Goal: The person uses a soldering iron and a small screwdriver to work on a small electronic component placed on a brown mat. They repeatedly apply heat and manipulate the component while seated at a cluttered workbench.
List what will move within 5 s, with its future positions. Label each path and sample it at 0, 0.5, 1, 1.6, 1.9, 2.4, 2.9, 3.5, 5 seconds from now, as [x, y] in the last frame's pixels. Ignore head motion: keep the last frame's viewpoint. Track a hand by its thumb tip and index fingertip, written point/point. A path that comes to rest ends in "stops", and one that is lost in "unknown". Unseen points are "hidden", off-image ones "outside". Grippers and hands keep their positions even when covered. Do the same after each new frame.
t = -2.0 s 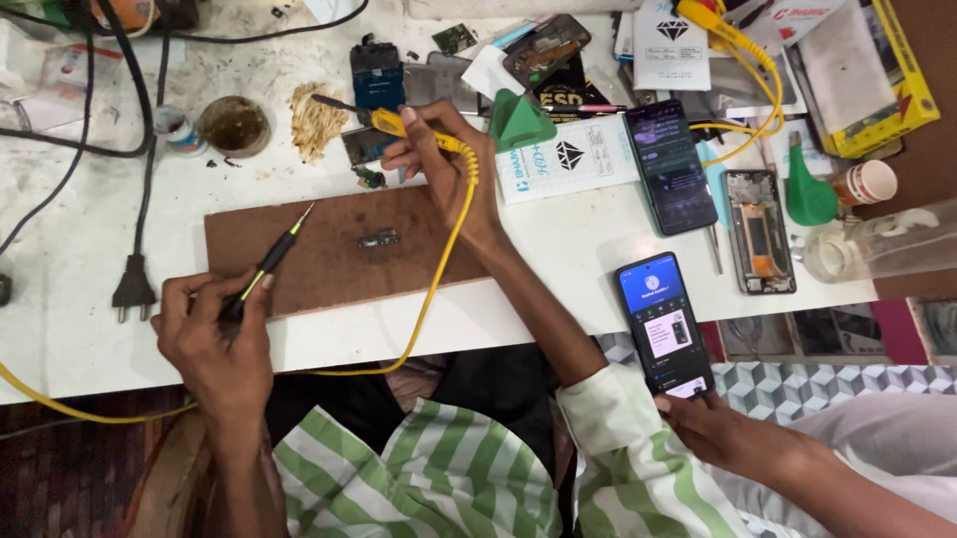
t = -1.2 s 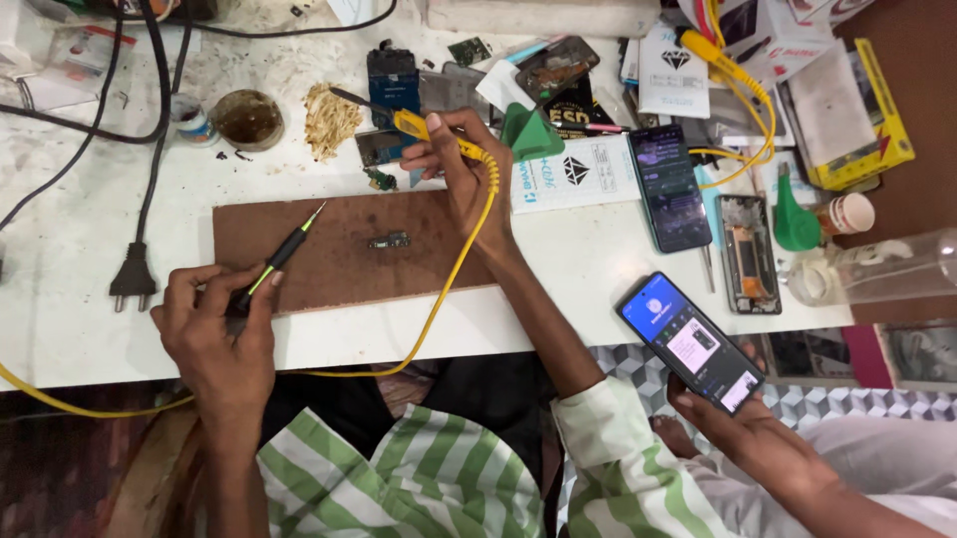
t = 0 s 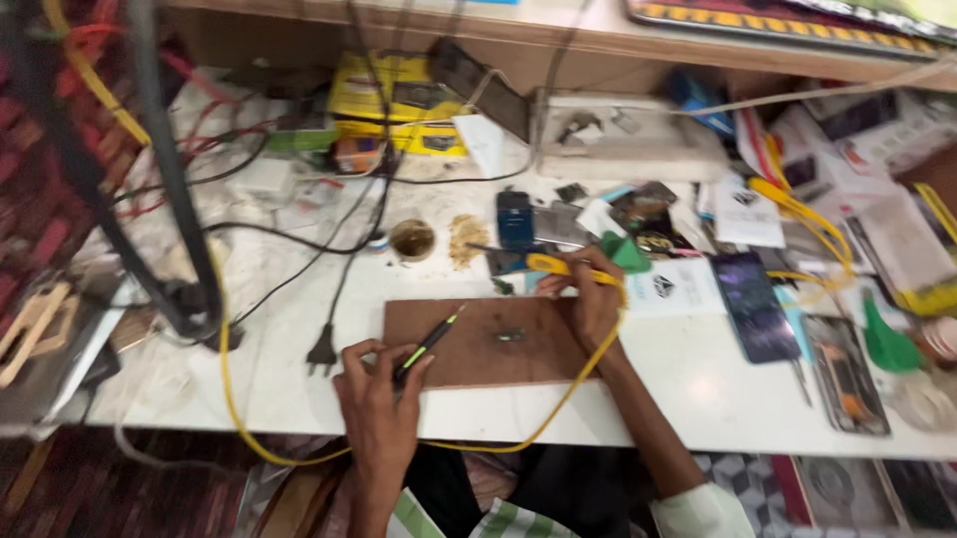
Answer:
yellow soldering iron: [546, 265] [616, 309] [625, 329] [493, 320] [492, 333] [532, 373] [499, 338] [600, 334] [558, 245]
black and green screwdriver: [431, 339] [488, 338] [488, 338] [488, 338] [488, 338] [488, 338] [488, 338] [488, 338] [456, 332]
left hand: [424, 368]/[405, 353] [583, 404]/[645, 386] [589, 416]/[623, 413] [505, 430]/[521, 422] [492, 438]/[522, 430] [563, 426]/[602, 439] [582, 371]/[610, 367] [605, 417]/[639, 410] [444, 358]/[426, 344]
right hand: [564, 262]/[549, 266] [623, 365]/[628, 339] [640, 356]/[682, 327] [705, 298]/[765, 267] [747, 301]/[847, 278] [620, 412]/[670, 382] [662, 435]/[715, 406] [594, 400]/[670, 345] [561, 243]/[546, 237]

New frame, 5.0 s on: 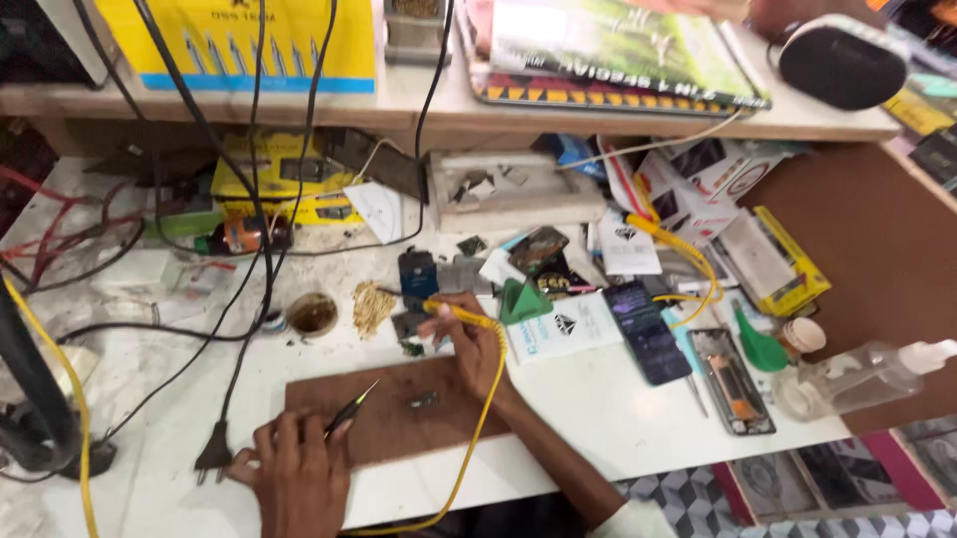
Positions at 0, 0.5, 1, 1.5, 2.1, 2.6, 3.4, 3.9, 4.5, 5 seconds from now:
yellow soldering iron: [444, 309] [466, 290] [429, 308] [511, 314] [524, 381] [517, 386] [519, 394] [521, 404] [504, 413] [465, 403]
black and green screwdriver: [344, 414] [310, 383] [306, 352] [326, 376] [376, 370] [359, 377] [371, 380] stops
left hand: [342, 441]/[322, 429] [318, 392]/[302, 390] [314, 346]/[314, 346] [347, 370]/[339, 366] [377, 341]/[388, 360] [371, 356]/[377, 372] [381, 357]/[386, 370] [387, 370]/[390, 371] [391, 371]/[386, 381] [393, 373]/[389, 379]
right hand: [445, 308]/[433, 303] [479, 282]/[459, 285] [434, 302]/[421, 299] [543, 309]/[513, 307] [562, 365]/[533, 377] [550, 368]/[528, 391] [551, 374]/[530, 395] [549, 384]/[524, 404] [525, 386]/[502, 405] [464, 376]/[459, 401]

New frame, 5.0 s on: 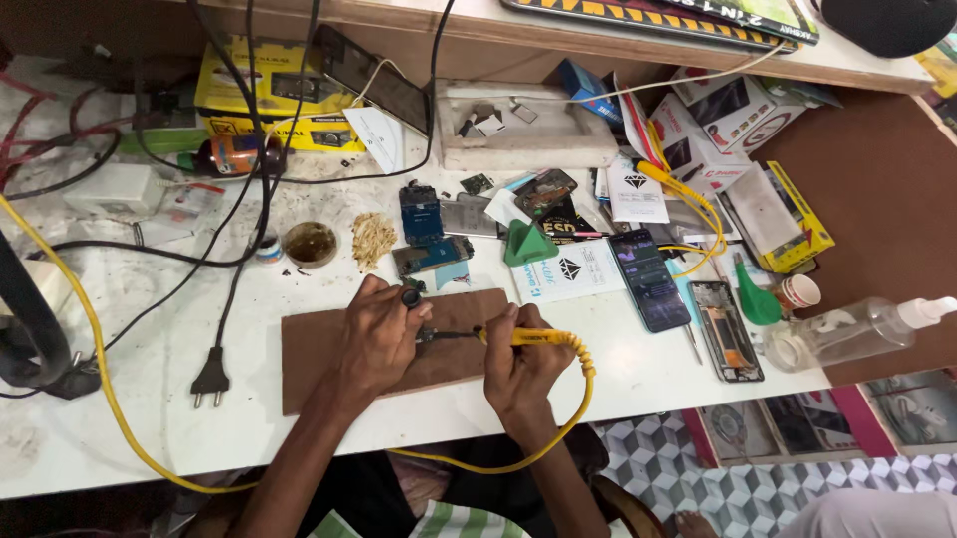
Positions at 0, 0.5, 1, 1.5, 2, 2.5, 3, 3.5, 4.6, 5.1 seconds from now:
yellow soldering iron: [501, 336] [499, 335] [507, 326] [481, 240] [440, 231] [456, 254] [453, 253] [461, 252] [501, 242] [547, 334]
black and green screwdriver: [414, 314] [412, 314] [414, 308] [366, 309] [346, 309] [347, 302] [363, 312] [364, 304] [356, 302] [389, 307]
left hand: [423, 306]/[417, 312] [423, 304]/[415, 313] [422, 301]/[418, 308] [366, 314]/[380, 310] [333, 308]/[360, 301] [335, 299]/[359, 296] [350, 300]/[370, 307] [346, 294]/[372, 304] [342, 304]/[357, 295] [381, 295]/[390, 312]
right hand: [503, 310]/[494, 335] [497, 318]/[491, 331] [508, 316]/[503, 315] [480, 239]/[478, 232] [443, 233]/[438, 222] [458, 248]/[451, 247] [454, 251]/[447, 250] [478, 252]/[470, 254] [510, 260]/[505, 242] [582, 326]/[557, 331]

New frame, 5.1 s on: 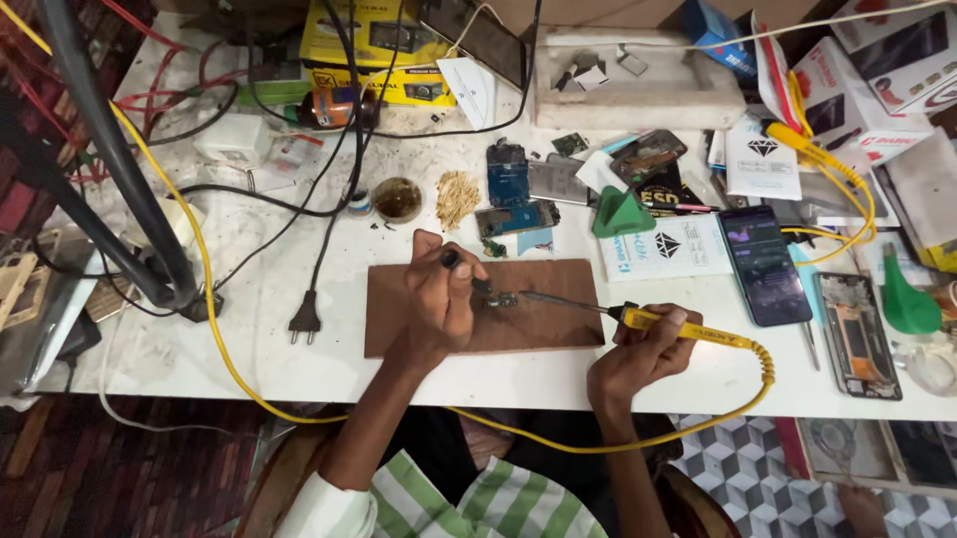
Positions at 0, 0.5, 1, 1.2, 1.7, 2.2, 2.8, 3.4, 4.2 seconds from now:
yellow soldering iron: [640, 318] [627, 325] [637, 330] [641, 325] [617, 324] [615, 325] [574, 289] [591, 290] [534, 194]
black and green screwdriver: [470, 276] [479, 276] [487, 277] [492, 276] [484, 277] [485, 272] [485, 271] [484, 273] [498, 280]
left hand: [462, 264]/[470, 280] [482, 259]/[485, 272] [488, 258]/[492, 273] [483, 260]/[489, 269] [489, 258]/[491, 267] [488, 256]/[491, 261] [492, 257]/[491, 261] [489, 259]/[490, 262] [504, 276]/[492, 261]
right hand: [685, 315]/[653, 316] [666, 318]/[641, 322] [680, 322]/[653, 326] [678, 319]/[651, 323] [650, 315]/[630, 320] [648, 311]/[627, 322] [569, 270]/[572, 283] [586, 280]/[588, 290] [543, 192]/[536, 180]

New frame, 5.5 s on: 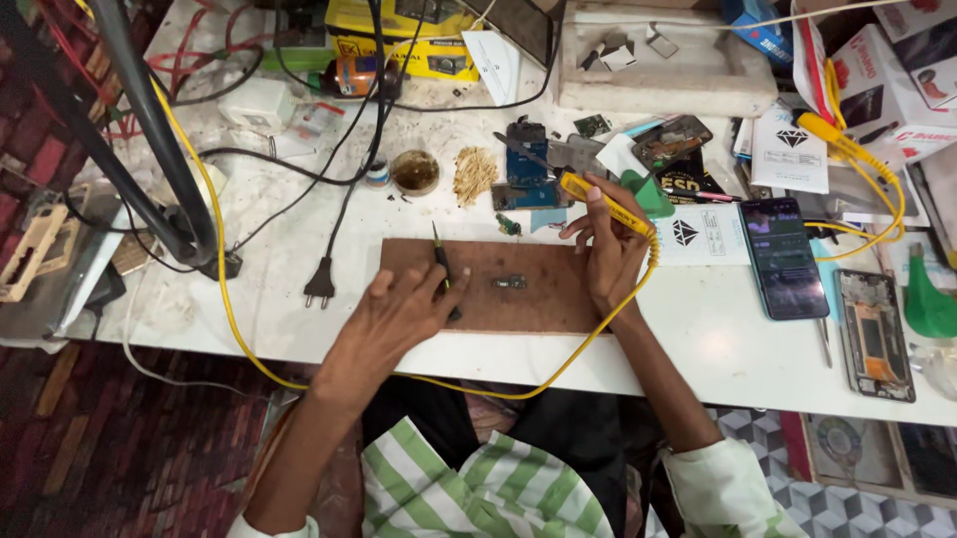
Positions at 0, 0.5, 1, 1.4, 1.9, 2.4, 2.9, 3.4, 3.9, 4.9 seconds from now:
yellow soldering iron: [580, 188] [587, 196] [605, 200] [611, 208] [588, 200] [558, 196] [558, 210] [591, 194] [650, 290] [639, 310]
black and green screwdriver: [443, 272] [486, 272] [486, 272] [465, 272] [444, 258] [455, 251] [451, 241] [441, 243] [474, 242] [486, 254]
grey phone frame with blue circuit board: [529, 196] [545, 190] [565, 193] stops
left hand: [423, 294]/[472, 257] [505, 221]/[517, 202] [465, 271]/[496, 250] [443, 306]/[472, 281] [446, 259]/[450, 246] [454, 250]/[457, 240] [443, 236]/[449, 228] [432, 241]/[438, 232] [461, 239]/[472, 221] [480, 239]/[489, 230]
right hand: [597, 191]/[586, 177] [598, 208]/[595, 182] [614, 220]/[614, 192] [623, 224]/[622, 198] [603, 209]/[597, 189] [560, 202]/[558, 180] [565, 209]/[555, 198] [620, 199]/[602, 189] [703, 290]/[662, 293] [679, 292]/[651, 305]

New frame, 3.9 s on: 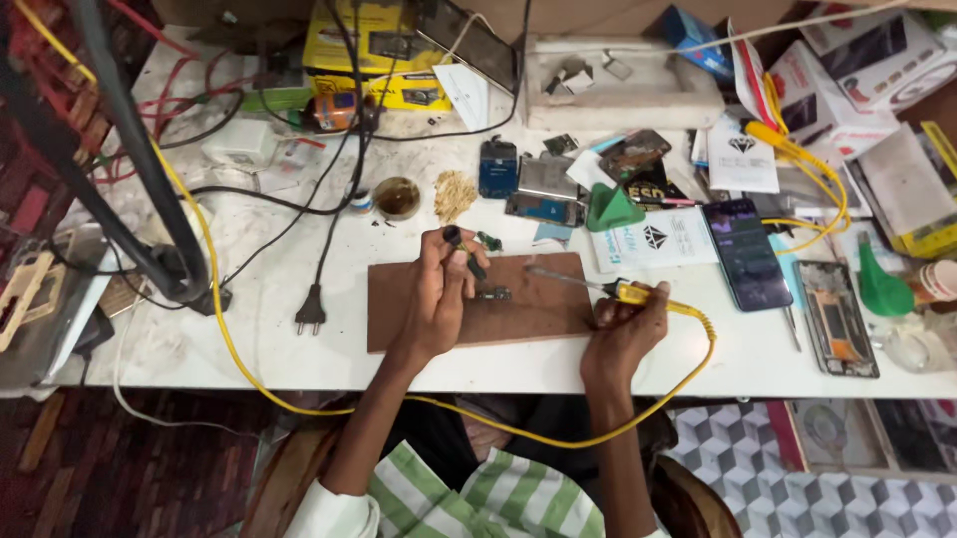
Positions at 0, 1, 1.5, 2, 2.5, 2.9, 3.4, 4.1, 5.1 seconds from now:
yellow soldering iron: [631, 293] [623, 312] [618, 308] [612, 319] [620, 329] [623, 325] [614, 331] [607, 245] [536, 202]
left hand: [459, 256]/[467, 241] [476, 256]/[483, 248] [473, 260]/[479, 253] [475, 261]/[478, 254] [470, 258]/[478, 249] [472, 260]/[481, 245] [477, 260]/[484, 247] [477, 259]/[482, 249] [474, 275]/[486, 259]
right hand: [678, 289]/[642, 295] [657, 292]/[634, 307] [656, 293]/[632, 310] [651, 304]/[626, 320] [664, 315]/[634, 327] [670, 317]/[634, 326] [657, 322]/[625, 329] [628, 247]/[617, 244] [535, 202]/[533, 187]

